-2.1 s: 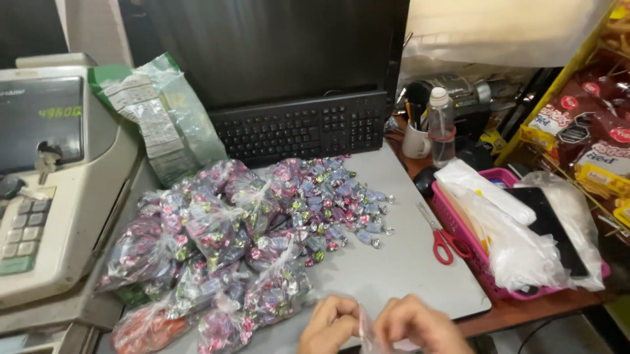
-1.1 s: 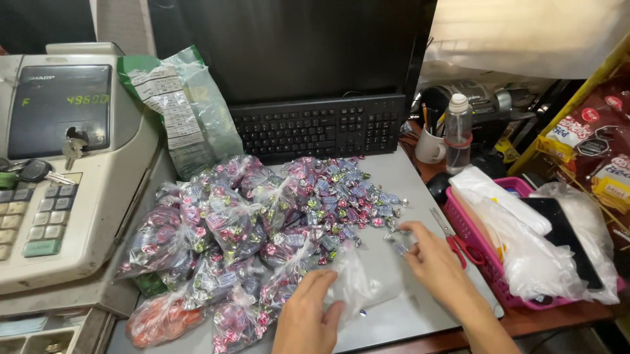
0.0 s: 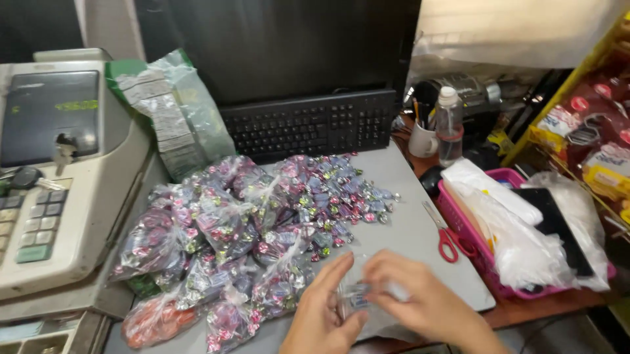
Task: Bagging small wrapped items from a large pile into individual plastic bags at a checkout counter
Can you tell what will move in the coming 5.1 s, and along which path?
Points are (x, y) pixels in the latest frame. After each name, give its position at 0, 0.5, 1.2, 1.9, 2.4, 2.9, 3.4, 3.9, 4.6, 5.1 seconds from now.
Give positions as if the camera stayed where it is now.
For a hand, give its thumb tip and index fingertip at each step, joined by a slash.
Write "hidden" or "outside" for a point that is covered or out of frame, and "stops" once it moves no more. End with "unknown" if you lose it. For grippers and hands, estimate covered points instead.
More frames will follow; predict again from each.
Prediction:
clear plastic bag of candies: (358, 297) (372, 293) (367, 273) (362, 269) (354, 265) (357, 270) (354, 267) (349, 272) (347, 274) (352, 273)
blue wrapped candy: hidden hidden hidden (398, 216) (377, 241) hidden hidden hidden hidden hidden
green-tipped wrapped candy: hidden hidden hidden hidden hidden (378, 212) (369, 233) (346, 284) hidden hidden
pink wrapped candy: hidden hidden hidden hidden hidden hidden hidden (372, 217) (346, 271) (355, 265)
left hand: (363, 315)/(353, 259) (360, 311)/(347, 249) (366, 290)/(345, 231) (362, 282)/(340, 226) (363, 284)/(340, 227) (351, 282)/(331, 227) (356, 282)/(330, 224) (345, 286)/(320, 230) (343, 287)/(319, 231) (354, 285)/(329, 230)
right hand: (375, 293)/(384, 293) (383, 212)/(379, 202) (395, 196)/(386, 178) (380, 227)/(379, 216) (371, 252)/(389, 246) (375, 218)/(375, 211) (381, 234)/(399, 232) (378, 220)/(376, 217) (399, 237)/(394, 235) (366, 212)/(363, 197)

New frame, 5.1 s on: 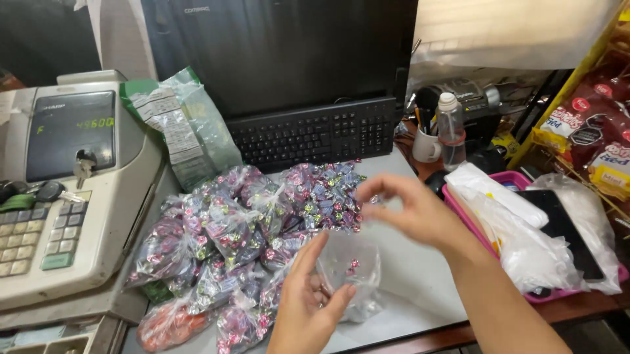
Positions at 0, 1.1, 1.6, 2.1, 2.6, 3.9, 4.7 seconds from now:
clear plastic bag of candies: (350, 276) (345, 278) (345, 279) (348, 277) (344, 282) (340, 283) (336, 283)
pink wrapped candy: (352, 268) (345, 274) (343, 276) (345, 274) (343, 278) hidden hidden
green-tipped wrapped candy: hidden hidden (405, 202) (373, 219) hidden hidden hidden
left hand: (352, 288)/(327, 235) (346, 289)/(320, 236) (347, 291)/(324, 236) (349, 290)/(327, 236) (343, 292)/(316, 239) (341, 293)/(312, 239) (335, 295)/(307, 242)
right hand: (363, 216)/(360, 201) (378, 205)/(377, 196) (400, 208)/(400, 201) (369, 230)/(382, 219) (401, 222)/(399, 223) (352, 252)/(359, 245) (355, 217)/(351, 206)

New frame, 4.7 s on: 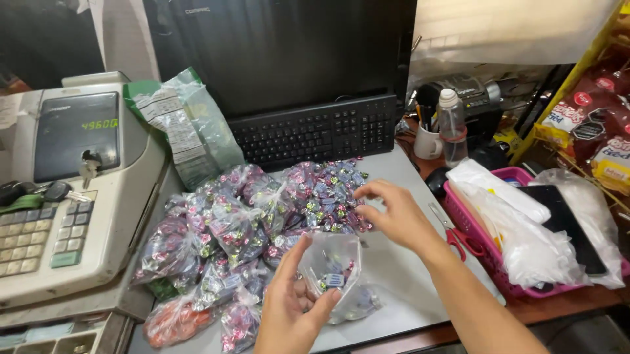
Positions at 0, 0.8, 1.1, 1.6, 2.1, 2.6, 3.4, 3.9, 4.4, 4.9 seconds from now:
clear plastic bag of candies: (338, 279) (347, 279) (334, 283) (343, 284) (324, 289) (347, 278) (343, 276) (334, 287) (334, 286) (339, 281)
pink wrapped candy: hidden hidden (372, 234) (335, 258) hidden hidden hidden hidden hidden hidden
pink wrapped candy: hidden hidden hidden hidden hidden hidden (383, 245) (378, 226) hidden hidden
left hand: (336, 291)/(308, 239) (351, 288)/(324, 234) (329, 291)/(302, 240) (343, 290)/(316, 235) (314, 295)/(282, 245) (350, 283)/(322, 230) (347, 288)/(318, 231) (327, 300)/(298, 245) (329, 301)/(298, 245) (336, 293)/(309, 237)
right hand: (356, 214)/(353, 203) (357, 232)/(354, 214) (375, 240)/(375, 234) (342, 242)/(354, 236) (362, 234)/(353, 237) (353, 242)/(346, 232) (365, 235)/(370, 224) (374, 237)/(398, 232) (340, 210)/(336, 204) (352, 227)/(361, 216)

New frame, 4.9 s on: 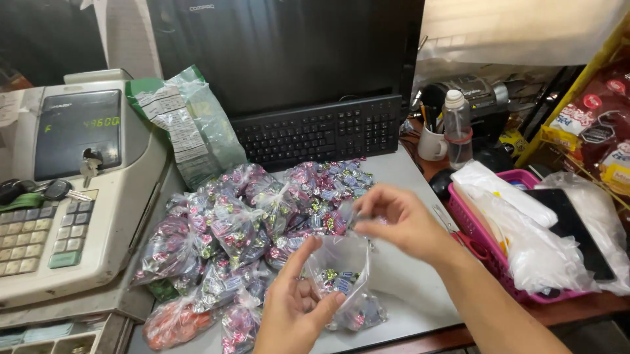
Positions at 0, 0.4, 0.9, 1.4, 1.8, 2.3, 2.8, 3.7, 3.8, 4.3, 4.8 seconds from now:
clear plastic bag of candies: (344, 283) (344, 287) (341, 288) (349, 286) (343, 286) (342, 285) (341, 290) (324, 283) (344, 288) (342, 291) (337, 292)
blue wrapped candy: (348, 214) (349, 243) hidden hidden hidden hidden hidden hidden hidden hidden hidden
pink wrapped candy: hidden hidden (380, 223) (371, 237) (336, 285) hidden hidden hidden hidden hidden hidden
left hand: (341, 295)/(314, 237) (338, 293)/(312, 239) (336, 299)/(307, 241) (350, 295)/(325, 237) (338, 297)/(309, 239) (340, 295)/(310, 238) (336, 301)/(305, 243) (314, 307)/(270, 230) (339, 298)/(302, 231) (335, 296)/(304, 242) (335, 295)/(312, 241)
right hand: (357, 228)/(367, 217) (348, 255)/(334, 239) (385, 228)/(386, 220) (385, 237)/(404, 232) (361, 231)/(363, 225) (353, 234)/(355, 217) (379, 239)/(394, 236) (372, 224)/(362, 223) (379, 218)/(369, 214) (372, 259)/(357, 254) (352, 307)/(342, 286)

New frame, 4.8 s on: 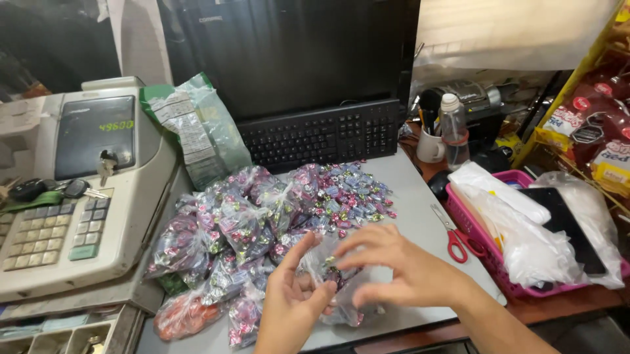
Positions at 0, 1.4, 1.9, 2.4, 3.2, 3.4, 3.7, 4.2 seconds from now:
clear plastic bag of candies: (337, 280) (347, 286) (358, 290) (394, 299) (409, 324) (387, 307) (367, 307) (373, 309)
left hand: (335, 283)/(313, 233) (376, 293)/(395, 291) (380, 311)/(387, 310) (383, 322)/(386, 321) (391, 313)/(394, 321) (380, 319)/(382, 315) (371, 323)/(364, 322) (378, 306)/(377, 305)

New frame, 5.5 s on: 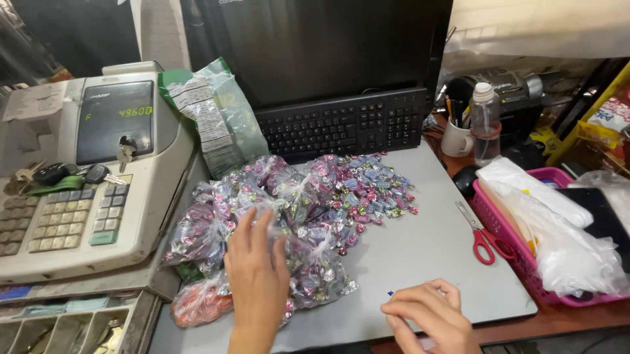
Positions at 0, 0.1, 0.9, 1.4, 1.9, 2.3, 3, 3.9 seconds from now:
thin clear plastic bag: hidden hidden (594, 265) (622, 274) (575, 311) (532, 345) (416, 316) (383, 300)
left hand: (282, 243)/(270, 224) (288, 249)/(285, 234) (565, 321)/(605, 282) (613, 325)/(564, 253) (595, 325)/(552, 257) (569, 346)/(545, 277) (400, 317)/(366, 286) (359, 309)/(364, 307)
right hand: (388, 310)/(388, 314) (385, 315)/(386, 319) (625, 288)/outside outside unknown

